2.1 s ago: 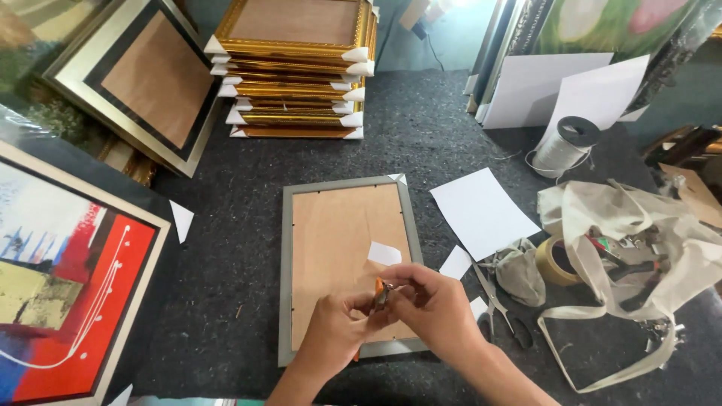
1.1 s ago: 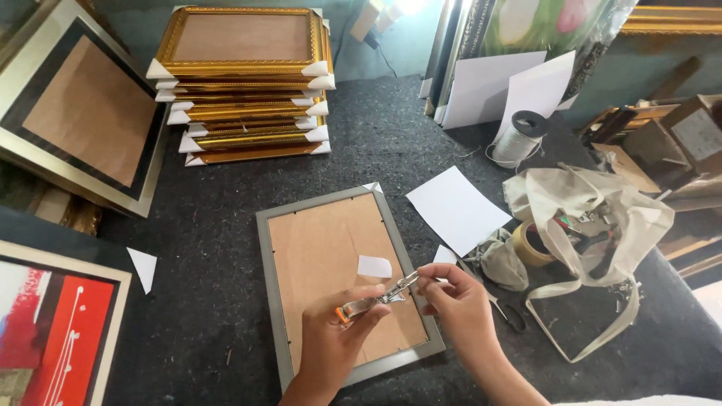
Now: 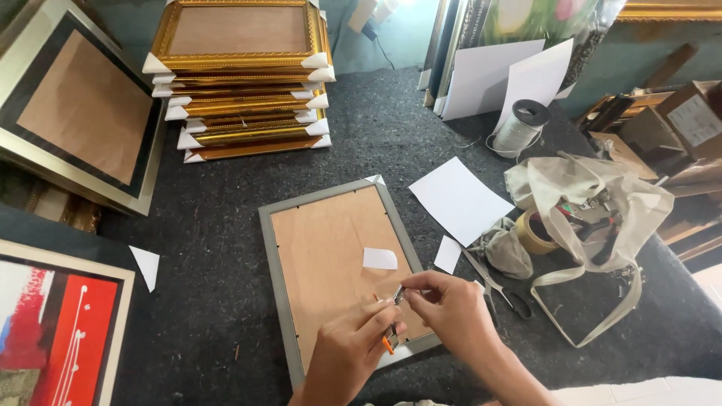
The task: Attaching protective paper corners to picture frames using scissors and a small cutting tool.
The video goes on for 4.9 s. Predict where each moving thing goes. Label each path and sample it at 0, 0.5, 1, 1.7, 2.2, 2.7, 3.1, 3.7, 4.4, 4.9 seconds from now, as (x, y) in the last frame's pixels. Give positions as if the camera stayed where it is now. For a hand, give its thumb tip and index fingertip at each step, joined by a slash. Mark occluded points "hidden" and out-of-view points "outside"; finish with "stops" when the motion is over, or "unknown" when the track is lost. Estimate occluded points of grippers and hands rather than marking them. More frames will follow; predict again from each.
small metal stapler with orange tips: (390, 320) (395, 315) (388, 304) (495, 288) (560, 265) (536, 257) (504, 258) (521, 253) (525, 250) (577, 259)
beige cloth tote bag of hardware: (591, 217) (591, 217) (591, 217) (591, 217) (604, 207) (586, 212) (565, 203) (574, 201) (586, 203) (589, 205)
left hand: (406, 334)/(399, 308) (405, 326)/(398, 304) (404, 307)/(401, 295) (507, 298)/(510, 278) (569, 266)/(565, 264) (544, 260)/(541, 256) (515, 260)/(506, 253) (525, 257)/(523, 247) (533, 253)/(528, 244) (586, 263)/(583, 257)
right hand: (408, 295)/(403, 292) (404, 305)/(409, 293) (424, 292)/(418, 290) (530, 293)/(520, 285) (655, 248)/(635, 242) (604, 182)/(608, 197) (587, 137)/(568, 138) (612, 204)/(590, 201) (691, 200)/(678, 200) (682, 263)/(676, 260)

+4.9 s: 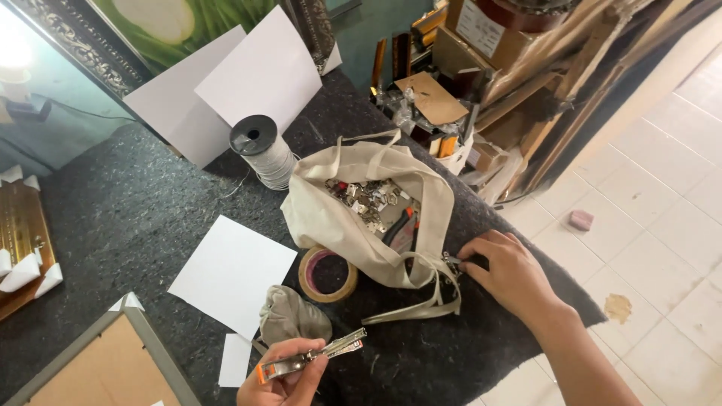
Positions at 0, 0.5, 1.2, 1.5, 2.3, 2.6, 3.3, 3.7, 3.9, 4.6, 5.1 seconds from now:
small metal stapler with orange tips: (312, 356) (289, 402) outside outside outside outside outside outside outside outside outside
strip of staples: hidden (431, 344) (395, 366) outside outside outside hidden hidden hidden hidden hidden
left hand: (325, 356)/(322, 347) (300, 403)/(300, 393) outside outside outside outside outside outside outside outside outside
right hand: (462, 266)/(460, 260) (467, 309)/(463, 310) (398, 358)/(407, 361) outside outside outside outside outside outside outside outside

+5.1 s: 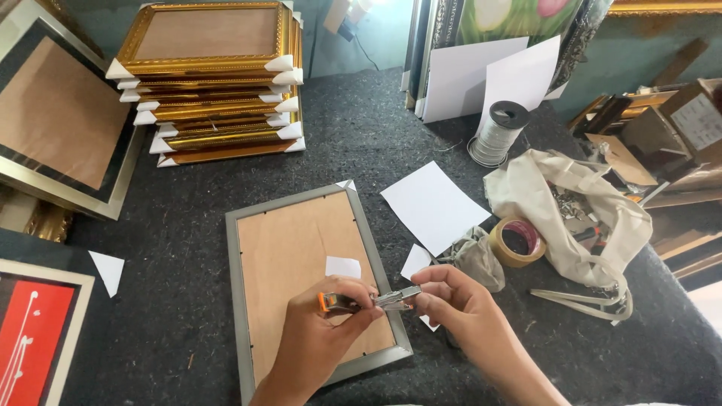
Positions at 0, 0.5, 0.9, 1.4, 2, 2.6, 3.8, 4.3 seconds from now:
small metal stapler with orange tips: (368, 301) (378, 321) (390, 317) (390, 309) (378, 318) (378, 313) (393, 294) (428, 320)
left hand: (382, 309)/(375, 308) (394, 327)/(401, 311) (396, 328)/(399, 313) (397, 315)/(397, 304) (395, 315)/(386, 322) (392, 313)/(401, 310) (388, 297)/(395, 303) (333, 269)/(325, 246)
right hand: (416, 295)/(411, 285) (404, 305)/(403, 290) (415, 298)/(405, 291) (415, 294)/(408, 292) (409, 315)/(401, 288) (429, 301)/(415, 294) (385, 311)/(379, 294) (415, 295)/(415, 333)

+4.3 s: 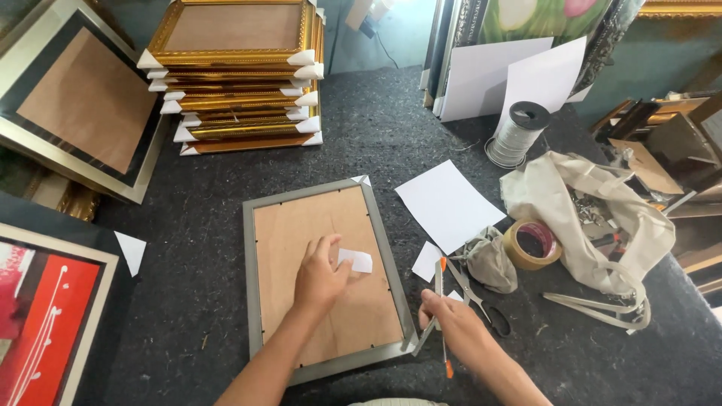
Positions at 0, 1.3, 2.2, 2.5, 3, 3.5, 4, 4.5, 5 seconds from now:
small metal stapler with orange tips: (440, 316) (440, 317) (443, 324) (449, 334) (444, 335) (453, 287) (527, 186) (483, 135) (462, 157)
grey-backed picture frame: (325, 275) (325, 275) (325, 275) (325, 282) (310, 279) (248, 272) (301, 227) (300, 196) (292, 180)
small white paper piece: (355, 261) (389, 310) (410, 332) (416, 336) (408, 336) (420, 251) (490, 140) (433, 113) (423, 122)
left hand: (347, 261)/(340, 238) (393, 322)/(394, 313) (410, 343)/(410, 328) (389, 374)/(376, 315) (357, 371)/(369, 316) (334, 300)/(327, 278) (369, 148)/(390, 125) (452, 145)/(420, 100) (434, 139)/(399, 124)
right hand: (428, 291)/(426, 328) (438, 332)/(433, 303) (420, 330)/(433, 340) (426, 333)/(433, 341) (423, 326)/(428, 333) (436, 268)/(430, 278) (494, 180)/(500, 194) (446, 143)/(453, 167) (440, 161)/(452, 134)

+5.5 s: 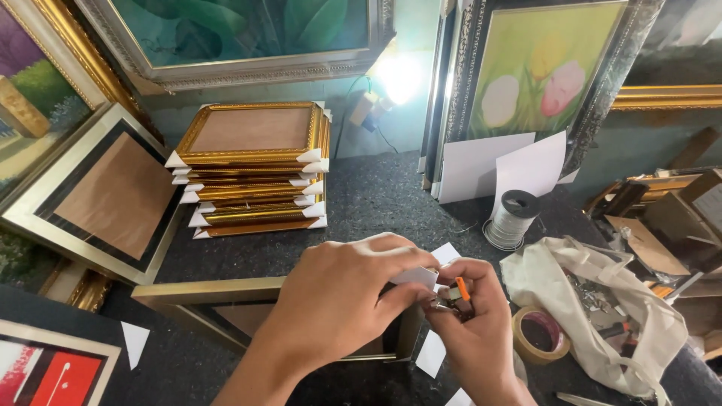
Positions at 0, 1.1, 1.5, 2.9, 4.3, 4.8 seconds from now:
small metal stapler with orange tips: (453, 295) outside outside outside (463, 266) (448, 253)
grey-backed picture frame: (282, 316) outside outside outside (288, 323) (293, 306)
small white paper piece: (415, 277) outside outside outside (407, 267) (408, 251)
left hand: (425, 289)/(436, 268) outside outside outside (398, 268)/(388, 277) (397, 246)/(392, 249)
right hand: (428, 301)/(444, 280) outside/(444, 392) outside outside (423, 252)/(416, 254) (419, 243)/(419, 250)

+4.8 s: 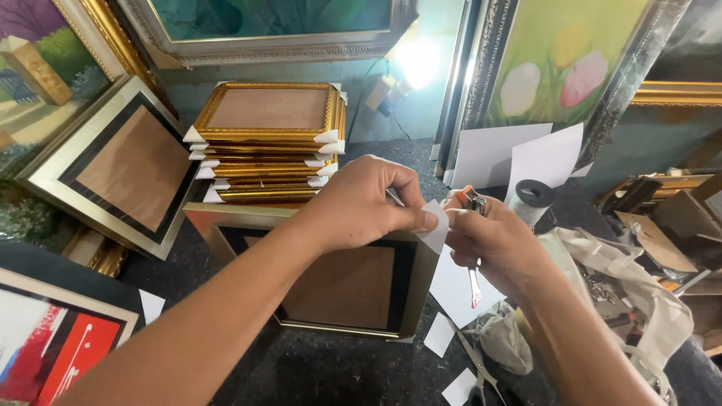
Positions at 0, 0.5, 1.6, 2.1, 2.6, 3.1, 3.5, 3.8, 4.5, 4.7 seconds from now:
small metal stapler with orange tips: (473, 231) (475, 232) (471, 245) (481, 294) (462, 325) (468, 383) (404, 361) (393, 368) (390, 370) (388, 372)
grey-backed picture frame: (322, 274) (327, 277) (318, 277) (294, 291) (295, 299) (289, 320) (291, 323) (286, 321) stops
small white paper piece: (434, 227) (433, 231) (438, 235) (435, 274) (413, 332) (401, 369) (392, 387) (386, 392) stops
left hand: (426, 221)/(422, 223) (429, 228)/(419, 220) (440, 231)/(429, 229) (410, 277)/(421, 275) (407, 338)/(399, 323) (391, 372)/(389, 359) (380, 388)/(381, 372) (374, 390)/(376, 379) stops
right hand: (444, 221)/(444, 228) (443, 217)/(438, 232) (436, 232)/(439, 221) (449, 278)/(436, 269) (438, 352)/(423, 314) (446, 307)/(453, 346) (395, 404)/(382, 331) (392, 390)/(371, 343) (396, 388)/(372, 349) (392, 393)/(372, 351)

